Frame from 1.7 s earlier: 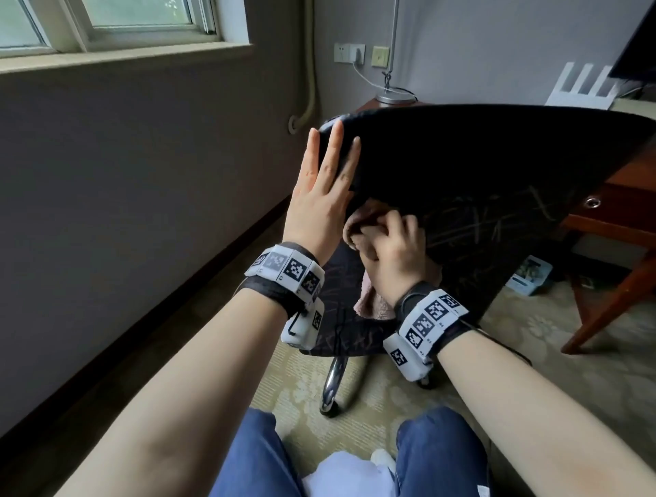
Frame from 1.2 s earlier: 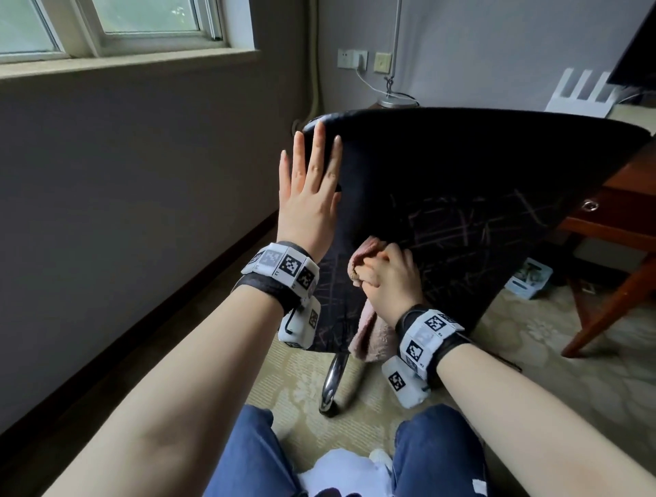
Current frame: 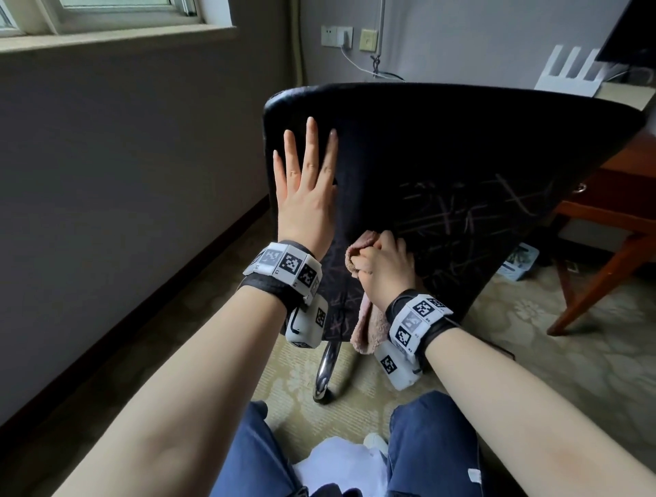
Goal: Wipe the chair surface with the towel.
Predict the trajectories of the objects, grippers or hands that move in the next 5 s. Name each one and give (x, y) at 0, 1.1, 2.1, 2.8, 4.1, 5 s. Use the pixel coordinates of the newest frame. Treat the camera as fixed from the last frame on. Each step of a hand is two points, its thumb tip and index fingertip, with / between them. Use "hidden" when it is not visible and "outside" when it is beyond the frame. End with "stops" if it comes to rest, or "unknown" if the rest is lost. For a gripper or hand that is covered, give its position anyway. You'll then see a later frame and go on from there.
pink towel: (366, 295) (397, 225) (458, 200) (429, 255) (457, 247) (466, 244)
black swivel chair: (425, 197) (423, 191) (428, 205) (422, 200) (425, 199) (402, 203)
left hand: (327, 184)/(326, 134) (338, 190)/(345, 132) (383, 201)/(417, 132) (385, 211)/(411, 143) (411, 195)/(430, 129) (389, 205)/(365, 132)
right hand: (366, 263)/(366, 261) (404, 218)/(405, 210) (464, 185)/(474, 170) (419, 234)/(434, 222) (454, 222)/(466, 223) (466, 224)/(470, 213)

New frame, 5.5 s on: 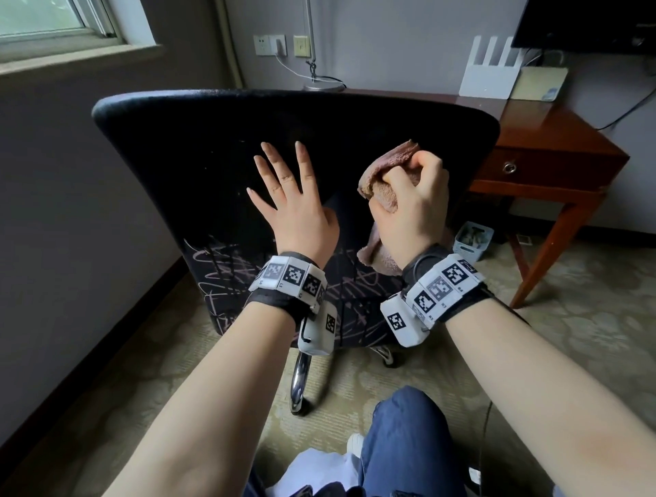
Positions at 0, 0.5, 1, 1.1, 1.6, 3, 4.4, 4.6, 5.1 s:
pink towel: (383, 207) (377, 257) (419, 257) (430, 227) (427, 197) (450, 228) (274, 249) (265, 247) (248, 271)
black swivel chair: (312, 207) (311, 204) (316, 215) (315, 214) (314, 204) (324, 199) (298, 219) (298, 216) (314, 223)
left hand: (318, 213)/(292, 147) (319, 212)/(295, 146) (369, 210)/(319, 152) (380, 208)/(338, 143) (371, 200)/(334, 135) (375, 199)/(336, 138) (162, 194)/(109, 177) (148, 179)/(124, 166) (174, 193)/(162, 183)
right hand: (382, 197)/(388, 188) (377, 248)/(378, 239) (416, 234)/(421, 227) (434, 208)/(437, 199) (429, 180)/(439, 172) (461, 203)/(472, 184) (276, 205)/(282, 207) (284, 194)/(285, 195) (246, 230)/(246, 231)

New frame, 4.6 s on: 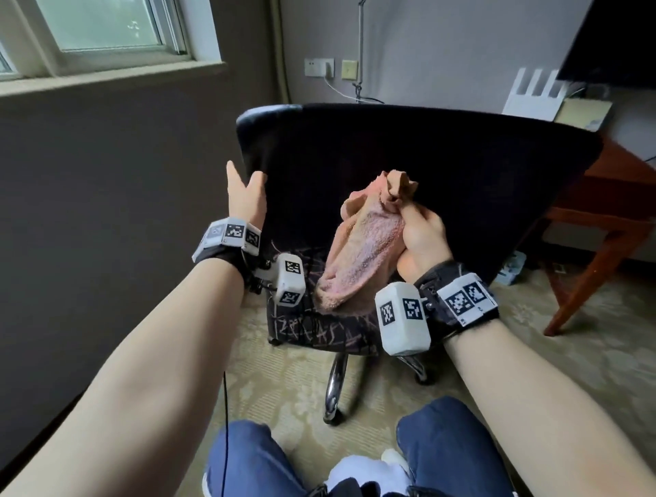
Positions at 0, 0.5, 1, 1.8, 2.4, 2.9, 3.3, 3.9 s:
pink towel: (365, 244) (357, 263) (348, 260) (335, 294) (353, 351) (377, 264) (357, 298) (364, 341)
black swivel chair: (400, 217) (416, 224) (434, 222) (422, 216) (424, 218) (427, 214) (411, 214) (414, 212)
left hand: (260, 176)/(235, 165) (285, 190)/(270, 181) (313, 225)/(318, 214) (315, 239)/(326, 226) (319, 233)/(316, 229) (329, 240)/(318, 224) (327, 240)/(315, 226) (325, 239)/(312, 225)
right hand: (391, 196)/(388, 198) (359, 226)/(359, 227) (356, 249)/(351, 245) (341, 293)/(333, 280) (349, 323)/(334, 317) (388, 258)/(382, 244) (367, 292)/(360, 284) (369, 321)/(358, 315)

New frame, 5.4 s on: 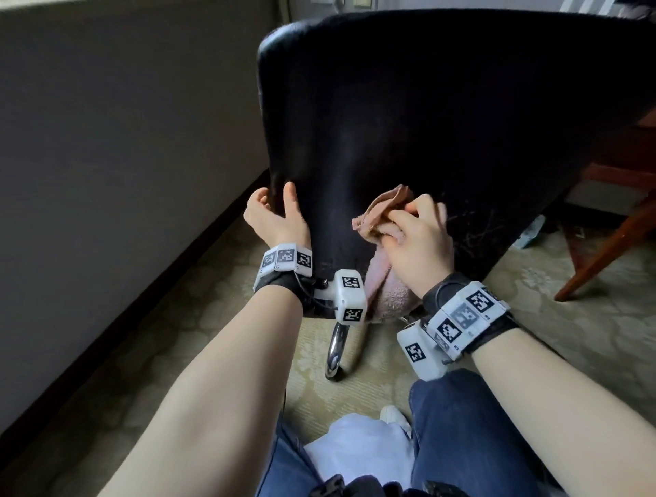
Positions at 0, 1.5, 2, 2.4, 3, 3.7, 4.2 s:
pink towel: (383, 254) (379, 284) (438, 203) (412, 229) (365, 276) (446, 219) (429, 224)
black swivel chair: (425, 159) (404, 166) (416, 159) (396, 164) (385, 167) (408, 159) (401, 161)
left hand: (288, 184)/(269, 186) (351, 211)/(314, 170) (350, 234)/(358, 165) (342, 230)/(351, 168) (327, 226)/(339, 167) (365, 223)/(379, 150) (368, 217)/(370, 161)
right hand: (384, 234)/(382, 227) (373, 263)/(373, 257) (450, 193)/(456, 188) (420, 219)/(425, 216) (372, 261)/(365, 255) (459, 212)/(461, 207) (436, 214)/(440, 210)

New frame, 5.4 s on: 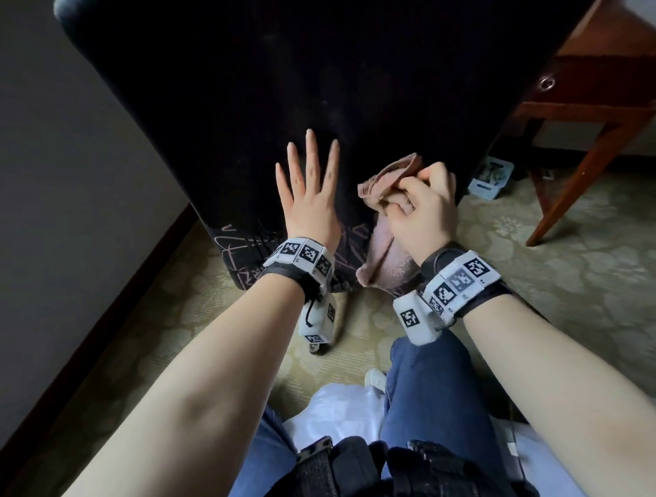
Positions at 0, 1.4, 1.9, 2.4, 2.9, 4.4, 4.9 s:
pink towel: (387, 225) (398, 267) (440, 171) (412, 220) (423, 263) (436, 252) (398, 239)
black swivel chair: (320, 133) (329, 138) (329, 129) (329, 135) (336, 137) (347, 125) (334, 125)
left hand: (319, 212)/(331, 142) (347, 209)/(347, 145) (350, 202)/(361, 133) (346, 200)/(353, 137) (350, 205)/(356, 142) (379, 189)/(389, 124) (341, 211)/(358, 152)
right hand: (394, 204)/(393, 199) (400, 238)/(397, 237) (452, 162)/(457, 157) (427, 205)/(424, 209) (425, 238)/(421, 238) (439, 234)/(443, 216) (409, 224)/(405, 208)

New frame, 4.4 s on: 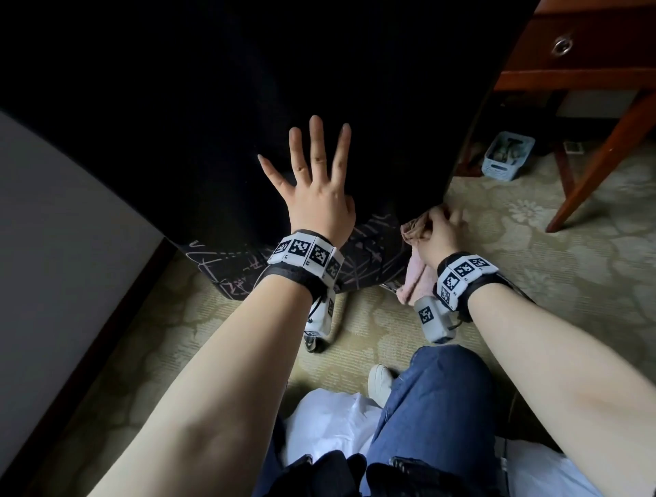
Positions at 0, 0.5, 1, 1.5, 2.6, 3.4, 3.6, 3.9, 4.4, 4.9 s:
pink towel: (417, 258) (363, 252) (246, 254) (216, 266) (249, 289) (273, 276) (262, 266) (262, 290) (286, 320) (241, 268)
black swivel chair: (289, 128) (270, 131) (258, 130) (254, 131) (289, 164) (300, 173) (297, 169) (283, 175) (280, 177) (259, 172)
left hand: (338, 196)/(335, 125) (292, 226)/(300, 161) (165, 230)/(114, 168) (127, 213)/(119, 181) (219, 223)/(223, 206) (241, 232)/(235, 235) (239, 232)/(225, 242) (230, 233)/(212, 246) (203, 230)/(187, 246) (184, 226)/(171, 242)
right hand: (420, 239)/(425, 218) (375, 235)/(369, 217) (251, 236)/(241, 221) (222, 249)/(208, 238) (245, 290)/(251, 284) (288, 276)/(284, 267) (278, 262)/(274, 245) (269, 284)/(267, 269) (293, 303)/(281, 288) (253, 265)/(247, 247)

